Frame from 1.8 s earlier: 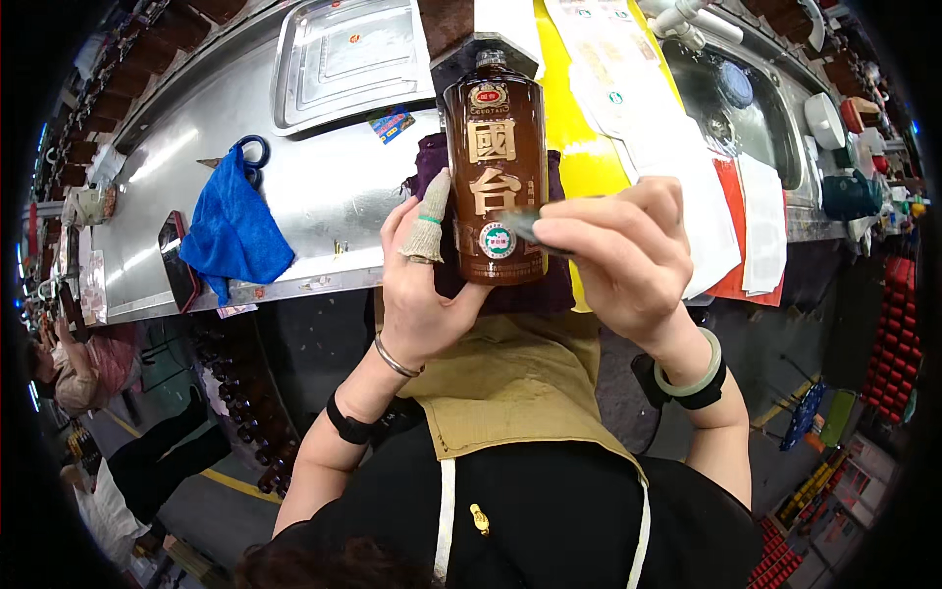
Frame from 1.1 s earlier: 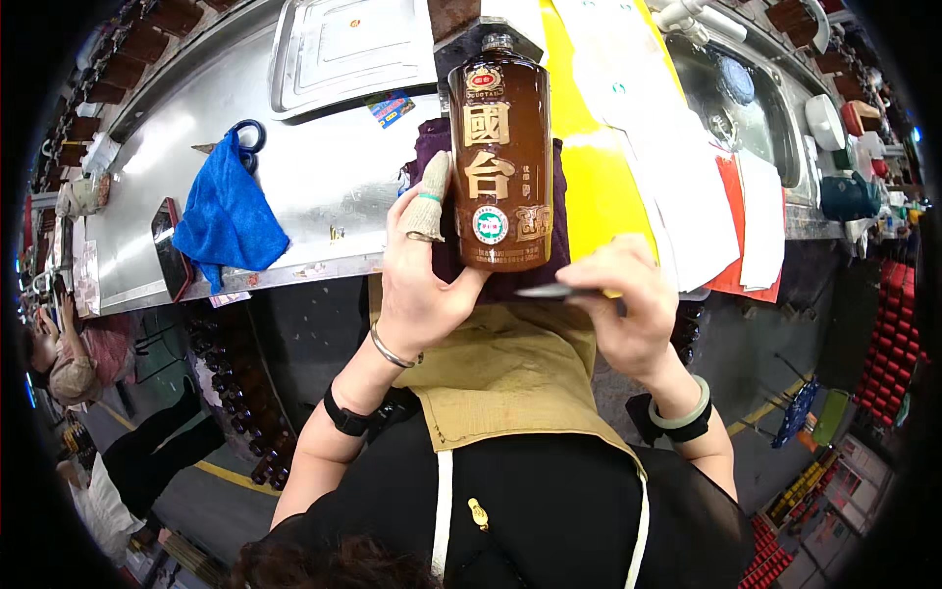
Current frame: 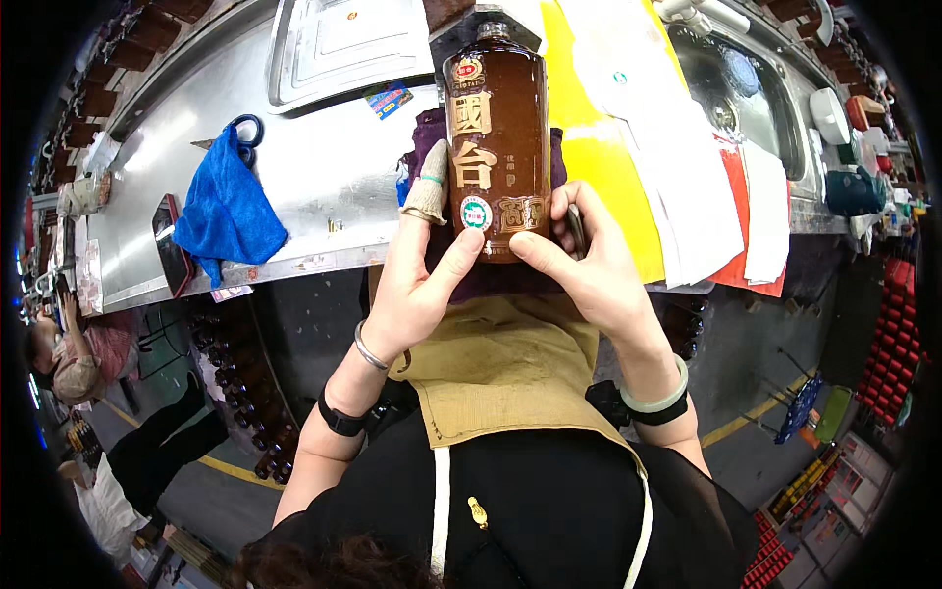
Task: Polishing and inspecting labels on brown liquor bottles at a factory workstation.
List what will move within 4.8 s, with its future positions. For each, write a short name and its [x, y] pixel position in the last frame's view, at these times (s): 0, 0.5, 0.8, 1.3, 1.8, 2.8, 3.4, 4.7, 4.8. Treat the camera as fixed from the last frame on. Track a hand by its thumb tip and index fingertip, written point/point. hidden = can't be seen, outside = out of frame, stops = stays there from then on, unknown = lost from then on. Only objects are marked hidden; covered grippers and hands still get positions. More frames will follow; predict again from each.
dark green scraper card: [577, 227] [586, 235] [588, 242] [574, 230] [585, 233] [591, 218] [530, 210] hidden hidden
left hand: [477, 233]/[440, 152] [497, 230]/[439, 144] [497, 233]/[440, 145] [497, 234]/[441, 148] [497, 230]/[441, 146] [518, 256]/[445, 144] [491, 240]/[449, 155] [478, 242]/[409, 173] [482, 243]/[411, 170]
right hand: [508, 243]/[550, 221] [564, 243]/[575, 207] [529, 256]/[553, 225] [540, 245]/[554, 218] [517, 243]/[550, 220] [581, 218]/[590, 163] [549, 278]/[517, 249] [516, 299]/[479, 280] [506, 260]/[475, 236]

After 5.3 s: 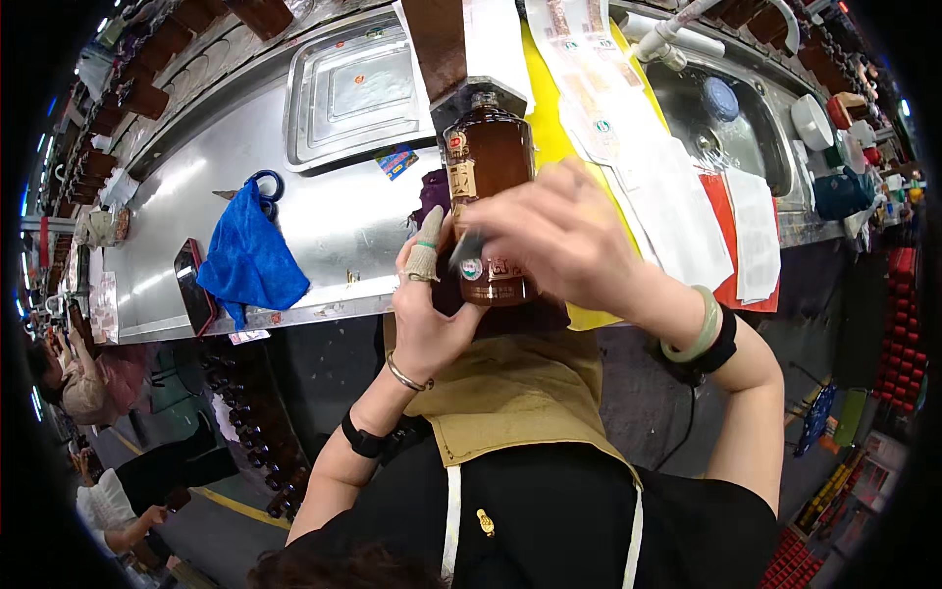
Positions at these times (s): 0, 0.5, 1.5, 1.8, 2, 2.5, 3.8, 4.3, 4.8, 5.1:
brown liquor bottle: [490, 191] [489, 194] [499, 209] [502, 213] [509, 213] [495, 217] [494, 209] [503, 204] stops
dark green scraper card: [469, 247] [502, 289] hidden hidden hidden hidden hidden [673, 102] [595, 68] [591, 60]
blue plastic water scoop: [720, 99] [720, 99] [720, 99] [720, 99] [720, 99] [722, 91] [720, 118] [606, 50] [500, 35] [497, 34]
left hand: [482, 287]/[437, 212] [484, 282]/[436, 205] [505, 287]/[461, 201] [505, 293]/[465, 208] [510, 291]/[472, 207] [501, 288]/[455, 209] [482, 282]/[451, 196] [491, 285]/[460, 205] [498, 285]/[466, 206] [501, 288]/[467, 207]
right hand: [507, 258]/[480, 245] [538, 297]/[517, 291] [500, 52]/[475, 42] [476, 68]/[448, 53] [483, 86]/[458, 71] [693, 103]/[700, 94] [731, 136]/[733, 140] [649, 70]/[648, 77] [560, 39]/[567, 45] [546, 33]/[552, 29]

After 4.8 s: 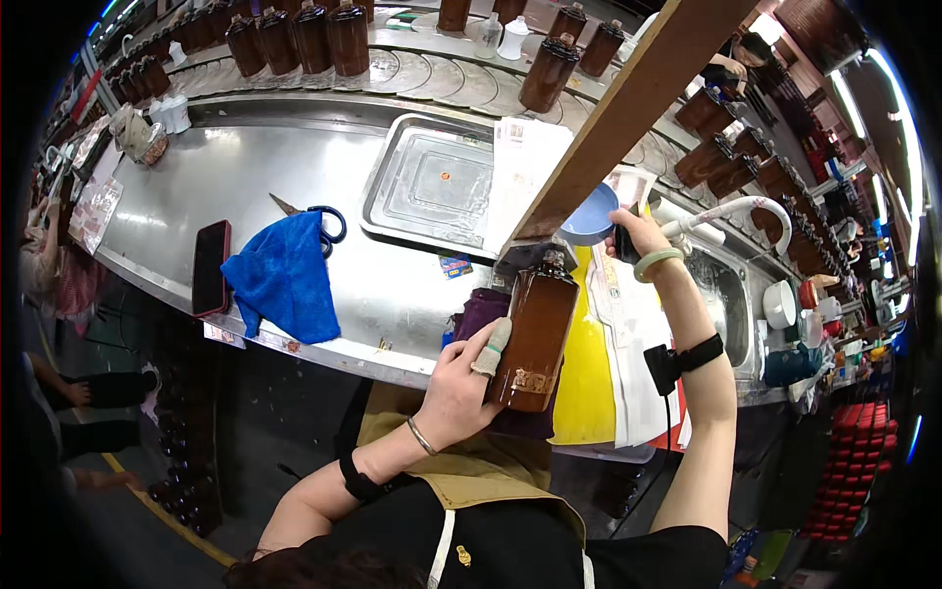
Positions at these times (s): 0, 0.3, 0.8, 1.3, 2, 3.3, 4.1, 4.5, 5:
dark green scraper card: [624, 243] [623, 235] hidden hidden hidden hidden [679, 307] [665, 322] [618, 276]
blue plastic water scoop: [589, 214] [588, 212] [601, 200] [702, 308] [719, 325] stops
clear decal label with gold text: hidden hidden hidden hidden hidden hidden [617, 289] [582, 342] [537, 322]
left hand: [503, 392]/[510, 327] [504, 395]/[508, 327] [504, 393]/[508, 330] [504, 392]/[508, 332] [502, 395]/[503, 327] [508, 391]/[499, 319] [523, 399]/[501, 309] [468, 338]/[473, 276] [532, 358]/[497, 291]
right hand: [608, 211]/[610, 217] [601, 203]/[603, 197] [588, 220]/[602, 167] [696, 291]/[722, 275] [565, 239]/[571, 251] [575, 183]/[583, 187] [648, 276]/[648, 269] [612, 318]/[605, 298] [574, 266]/[582, 251]

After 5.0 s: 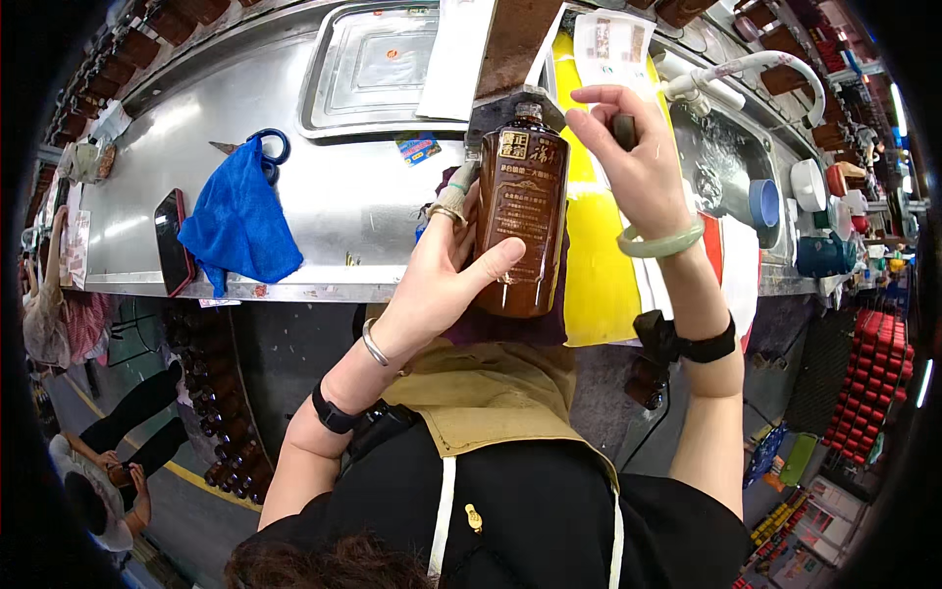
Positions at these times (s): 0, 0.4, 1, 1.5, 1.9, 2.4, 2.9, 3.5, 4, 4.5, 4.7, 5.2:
dark green scraper card: [624, 131] [593, 155] [594, 160] [594, 160] [594, 160] [596, 161] [595, 162] [597, 159] [594, 158] [597, 160] [597, 161] [597, 170]
left hand: [523, 248]/[471, 169] [541, 255]/[481, 173] [521, 259]/[477, 178] [523, 264]/[474, 180] [528, 282]/[471, 184] [525, 287]/[469, 191] unknown
right hand: [562, 121]/[570, 102] [525, 146]/[551, 131] [524, 150]/[551, 128] [524, 151]/[551, 128] [524, 151]/[552, 123] [527, 148]/[550, 128] [528, 154]/[551, 129] [535, 143]/[549, 129] [525, 154]/[550, 124] [531, 149]/[550, 129] [532, 151]/[551, 129] [530, 168]/[553, 130]

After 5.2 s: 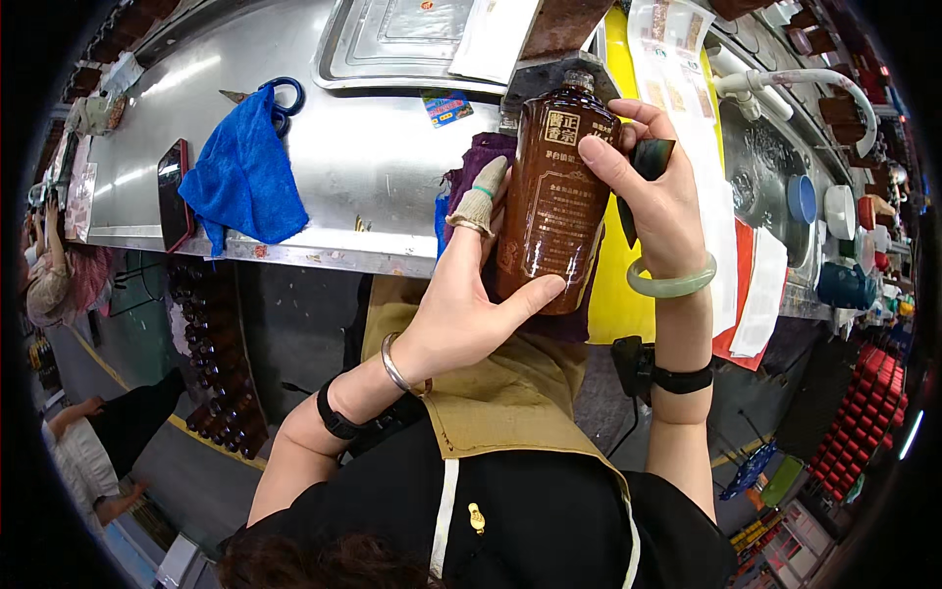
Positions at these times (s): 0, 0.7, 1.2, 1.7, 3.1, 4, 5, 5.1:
dark green scraper card: [649, 161] [649, 159] [647, 162] [645, 162] [610, 159] [652, 198] [610, 232] [607, 232]
left hand: [559, 285]/[498, 163] [527, 244]/[491, 160] [555, 282]/[496, 164] [553, 282]/[498, 163] [555, 284]/[503, 170] [531, 221]/[505, 139] [553, 172]/[523, 109] [553, 169]/[524, 107]
right hand: [577, 147]/[604, 108] [584, 138]/[602, 109] [576, 152]/[601, 109] [571, 151]/[599, 109] [619, 189]/[611, 144] [658, 209]/[676, 186] [622, 278]/[611, 251] [613, 289]/[600, 267]

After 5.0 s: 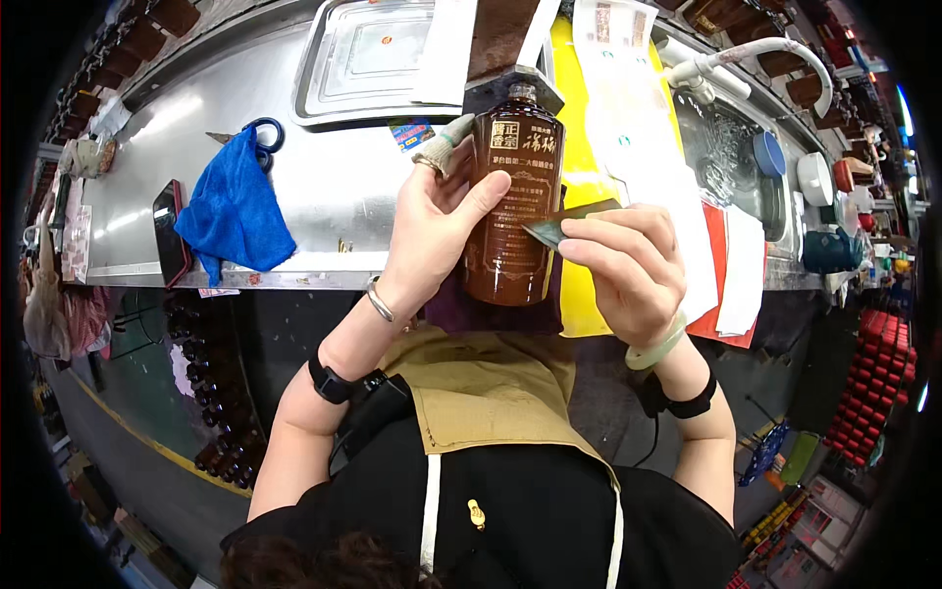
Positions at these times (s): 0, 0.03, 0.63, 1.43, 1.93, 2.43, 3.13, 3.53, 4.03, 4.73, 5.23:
dark green scraper card: [565, 224] [562, 224] [523, 135] [571, 71] [629, 214] [642, 237] [547, 228] [531, 298] [586, 281] [554, 203] hidden
left hand: [507, 178]/[478, 126] [506, 175]/[478, 124] [437, 132]/[466, 128] [425, 145]/[464, 138] [531, 254]/[541, 152] [502, 348]/[533, 255] [497, 302]/[503, 201] [481, 266]/[483, 159] [429, 240]/[439, 149] [503, 139]/[493, 103] [361, 112]/[422, 101]
right hand: [584, 266]/[566, 241] [577, 278]/[558, 256] [566, 156]/[547, 142] [584, 86]/[581, 66] [628, 223]/[652, 208] [655, 236]/[674, 213] [581, 250]/[576, 233] [572, 312]/[555, 296] [597, 282]/[610, 273] [590, 230]/[581, 202] [510, 139]/[484, 114]

